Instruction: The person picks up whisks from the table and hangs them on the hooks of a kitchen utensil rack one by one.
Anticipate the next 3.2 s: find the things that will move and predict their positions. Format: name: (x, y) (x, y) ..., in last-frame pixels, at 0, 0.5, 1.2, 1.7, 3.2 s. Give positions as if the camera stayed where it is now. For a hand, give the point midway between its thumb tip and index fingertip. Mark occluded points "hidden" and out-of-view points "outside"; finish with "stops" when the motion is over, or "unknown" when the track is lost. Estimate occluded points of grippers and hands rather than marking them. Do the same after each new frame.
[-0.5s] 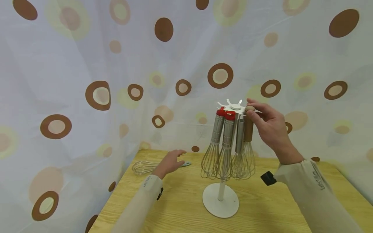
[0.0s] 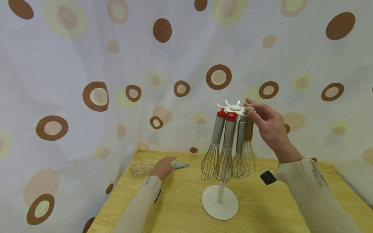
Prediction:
whisk with light blue handle: (160, 168) (161, 170) (169, 172) (190, 151) (212, 132)
left hand: (180, 161) (179, 165) (187, 165) (200, 140) (218, 127)

